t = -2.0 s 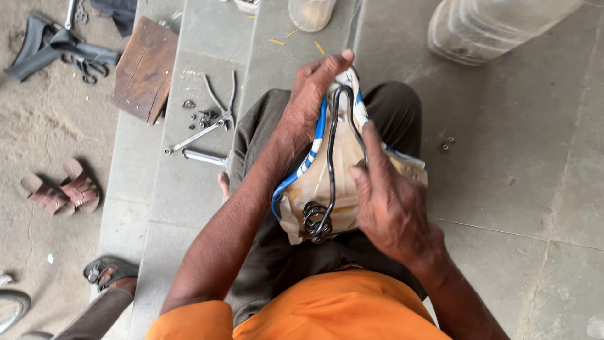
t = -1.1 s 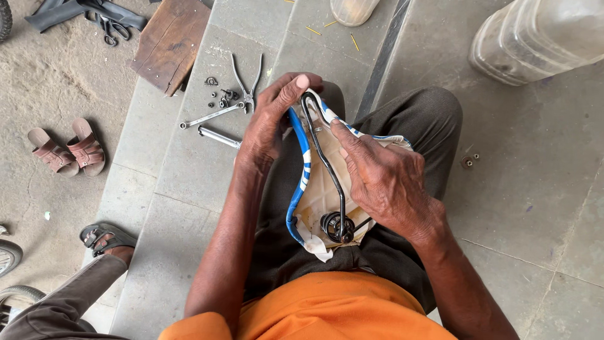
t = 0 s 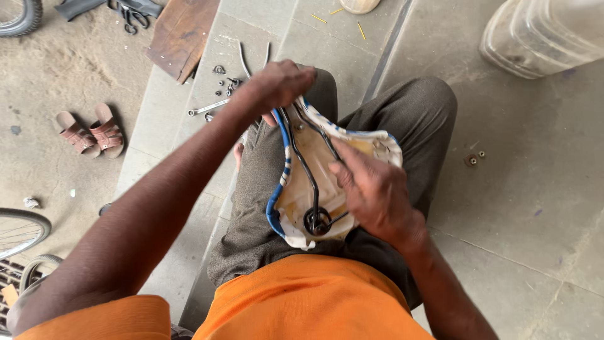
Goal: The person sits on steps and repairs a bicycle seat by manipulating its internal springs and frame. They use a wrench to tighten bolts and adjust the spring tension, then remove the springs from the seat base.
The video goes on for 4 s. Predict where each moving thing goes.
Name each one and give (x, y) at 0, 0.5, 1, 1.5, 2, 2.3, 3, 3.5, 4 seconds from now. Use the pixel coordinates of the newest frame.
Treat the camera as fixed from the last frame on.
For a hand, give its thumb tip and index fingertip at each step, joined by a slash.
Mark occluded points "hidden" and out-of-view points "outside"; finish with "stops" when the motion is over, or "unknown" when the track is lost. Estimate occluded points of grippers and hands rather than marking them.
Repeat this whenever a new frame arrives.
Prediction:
blue and white bicycle seat with springs: (319, 178) (320, 174) (322, 187) (288, 187) (241, 163) (213, 142) (236, 113) (288, 70) (286, 76)
silver ring wrench: (209, 108) (209, 108) (209, 108) (209, 108) (209, 108) (185, 95) (241, 69) (357, 13) (289, 110)
left hand: (307, 82)/(298, 91) (298, 77)/(291, 89) (311, 77)/(302, 96) (269, 112)/(268, 91) (233, 125)/(241, 117) (214, 130)/(225, 126) (181, 34)/(194, 46) outside outside
right hand: (329, 164)/(331, 134) (373, 152)/(362, 134) (379, 146)/(378, 131) (337, 151)/(336, 151) (237, 101)/(235, 96) (236, 107)/(233, 101) outside outside (355, 49)/(353, 47)

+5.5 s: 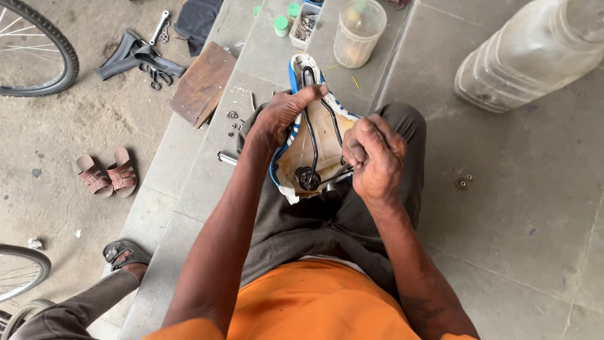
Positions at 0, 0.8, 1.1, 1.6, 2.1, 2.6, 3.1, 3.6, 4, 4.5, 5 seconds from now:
blue and white bicycle seat with springs: (316, 140) (313, 142) (316, 148) (314, 153) (311, 151) (311, 163) (316, 187) (314, 159) (315, 163) (319, 161) (315, 155)
silver ring wrench: (340, 175) (344, 178) (343, 178) (343, 179) (334, 182) (326, 185) (319, 188) (281, 143) (264, 149) (238, 159) (247, 156)
left hand: (322, 93)/(317, 100) (314, 58)/(309, 63) (318, 59)/(308, 80) (309, 72)/(294, 87) (299, 79)/(292, 86) (301, 92)/(291, 102) (300, 104)/(287, 117) (299, 73)/(288, 92) (296, 82)/(288, 98) (302, 81)/(292, 95) (299, 64)/(285, 78)
right hand: (366, 123)/(364, 147) (353, 144)/(347, 166) (346, 180)/(339, 191) (339, 214)/(335, 217) (327, 191)/(324, 195) (317, 189)/(314, 195) (329, 240)/(324, 227) (337, 204)/(335, 207) (325, 175)/(320, 184) (338, 213)/(333, 217) (343, 219)/(334, 222)

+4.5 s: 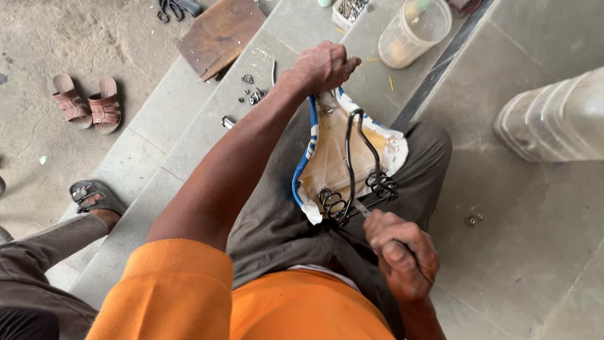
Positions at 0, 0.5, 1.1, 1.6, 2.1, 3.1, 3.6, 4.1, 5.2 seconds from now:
blue and white bicycle seat with springs: (343, 151) (343, 144) (344, 152) (337, 161) (332, 136) (346, 133) (362, 104) hidden (409, 99)
silver ring wrench: (363, 210) (362, 203) (362, 203) (363, 202) (355, 195) (363, 174) (402, 164) (454, 101) (464, 142)
left hand: (356, 58)/(336, 69) (361, 38)/(337, 48) (354, 38)/(333, 57) (341, 99)/(333, 106) (338, 42)/(334, 54) (375, 36)/(353, 46) outside/(375, 5) unknown
right hand: (389, 244)/(377, 242) (393, 252)/(375, 246) (390, 223)/(377, 216) (398, 229)/(395, 207) (378, 219)/(369, 196) (375, 184)/(372, 174) (425, 182)/(416, 166) (511, 116)/(495, 99) (505, 127)/(493, 118)

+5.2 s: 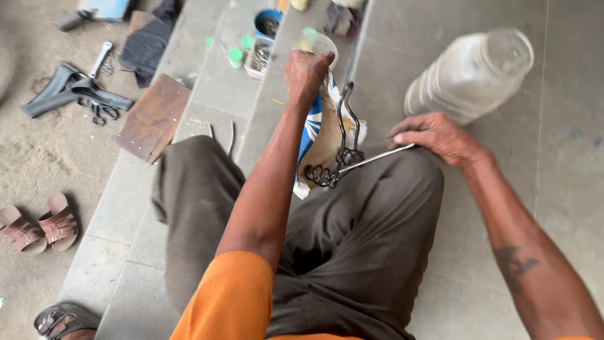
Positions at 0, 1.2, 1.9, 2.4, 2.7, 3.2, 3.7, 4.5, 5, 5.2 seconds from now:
blue and white bicycle seat with springs: (327, 137) (330, 159) (329, 165) (328, 178) (331, 177) (319, 180) (332, 187) (339, 182) (354, 200) (354, 207)
silver ring wrench: (376, 158) (350, 148) (346, 174) (340, 202) (329, 220) (329, 197) (333, 209) (339, 226) (349, 235) (351, 240)
left hand: (332, 52)/(319, 64) (336, 77)/(337, 86) (345, 87)/(339, 98) (348, 90)/(327, 109) (337, 139)/(305, 124) (331, 136)/(315, 146) (335, 162)/(333, 162) (332, 177)/(322, 116) (398, 110)/(366, 108) (398, 117)/(364, 120)
right hand: (398, 137)/(389, 133) (372, 58)/(360, 75) (369, 76)/(349, 94) (384, 139)/(365, 151) (369, 174)/(352, 182) (379, 145)/(355, 159) (340, 227)/(331, 222) (325, 268)/(323, 245) (332, 277)/(328, 258) (329, 288)/(327, 269)

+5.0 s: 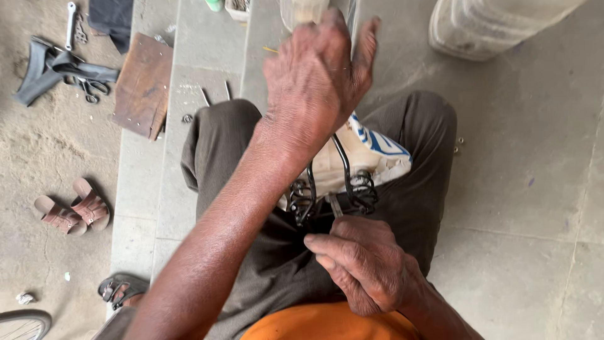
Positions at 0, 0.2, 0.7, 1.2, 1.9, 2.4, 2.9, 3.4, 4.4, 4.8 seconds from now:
blue and white bicycle seat with springs: (342, 161) (345, 165) (324, 157) (315, 141) (320, 130) (321, 139) (316, 155) (317, 159) (302, 130) (298, 108)
silver ring wrench: (336, 208) (336, 212) (336, 213) (320, 198) hidden hidden (318, 185) (534, 190) hidden hidden
left hand: (378, 32)/(339, 37) (383, 41)/(341, 53) (352, 41)/(327, 52) (316, 29)/(306, 31) (316, 36)/(309, 45) (313, 41)/(302, 40) (309, 53)/(301, 64) (281, 60)/(272, 69) (192, 101)/(219, 125) (203, 100)/(220, 125)
right hand: (323, 256)/(313, 240) (322, 268)/(314, 252) (327, 271)/(317, 255) (328, 183)/(313, 172) (270, 159)/(253, 153) (278, 207)/(263, 196) (344, 132)/(335, 117) (508, 150)/(503, 135) (327, 138)/(362, 83) (349, 84)/(345, 57)

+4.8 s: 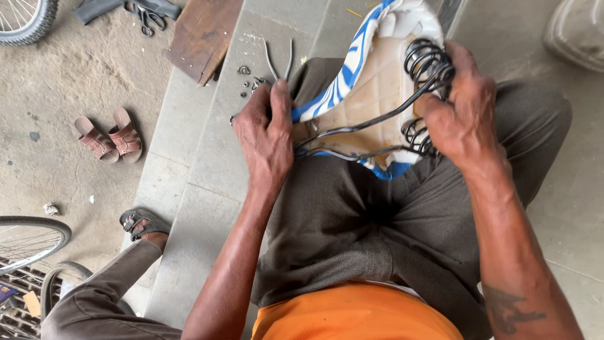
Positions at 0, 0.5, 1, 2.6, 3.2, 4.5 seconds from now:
blue and white bicycle seat with springs: (373, 104) (428, 60) (475, 72) (413, 58) (406, 68) (376, 92)
left hand: (279, 77)/(286, 106) (362, 30)/outside outside outside outside (344, 2)/outside
right hand: (434, 89)/(436, 59) (484, 95)/(496, 57) outside outside outside (440, 48)/(396, 5)

